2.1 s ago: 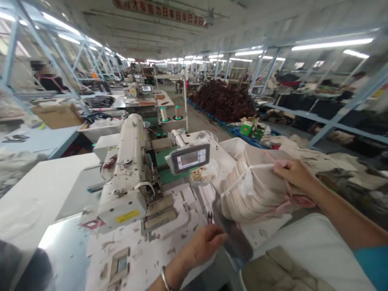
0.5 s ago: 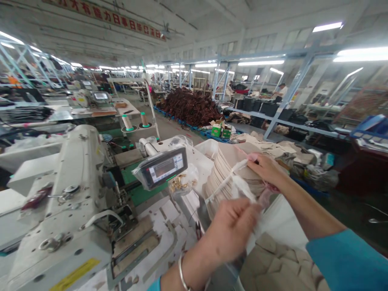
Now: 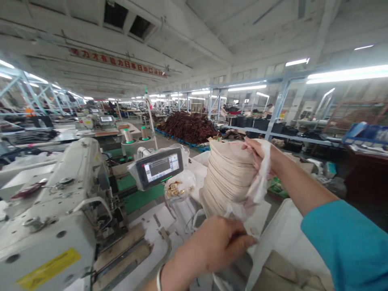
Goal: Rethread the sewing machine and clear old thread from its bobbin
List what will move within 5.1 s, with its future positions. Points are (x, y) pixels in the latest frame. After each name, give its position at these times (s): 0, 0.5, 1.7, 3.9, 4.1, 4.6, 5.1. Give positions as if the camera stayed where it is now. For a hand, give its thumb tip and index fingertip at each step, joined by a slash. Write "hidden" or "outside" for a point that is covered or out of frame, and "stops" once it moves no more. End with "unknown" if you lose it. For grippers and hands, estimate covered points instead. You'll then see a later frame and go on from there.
stack of beige fabric pieces: (230, 176) hidden (244, 185) stops
white cloth tie strip: (258, 182) (278, 188) (278, 188) (285, 149) (283, 150) (282, 151) (257, 156)
pink cloth tie strip: (251, 198) (251, 198) (251, 198) (251, 198) (251, 198) (251, 198) (245, 190)
left hand: (255, 237)/(243, 248) (226, 196)/(222, 201) (248, 158)/(240, 164) unknown

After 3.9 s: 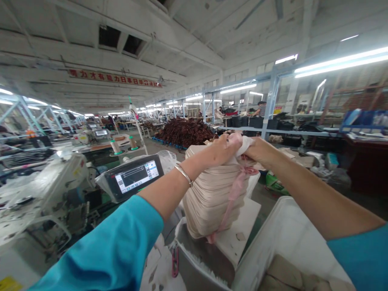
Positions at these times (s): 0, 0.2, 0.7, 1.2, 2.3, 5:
stack of beige fabric pieces: (213, 192) (213, 192) (213, 192) (213, 192) (213, 192) (231, 174)
white cloth tie strip: (244, 145) (240, 147) (240, 148) (210, 156) (210, 156) (226, 144)
pink cloth tie strip: (236, 188) (236, 188) (236, 188) (216, 194) (225, 183) (240, 244)
right hand: (234, 149)/(238, 151) (235, 149)/(238, 149) (240, 157)/(233, 156) (234, 161)/(226, 155) (234, 174)/(250, 171) unknown

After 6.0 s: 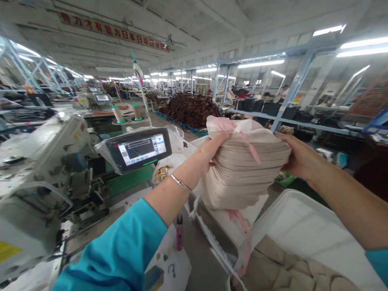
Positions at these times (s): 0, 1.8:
white cloth tie strip: (244, 126) (221, 264)
right hand: (274, 137)/(269, 142) (277, 140)/(260, 149)

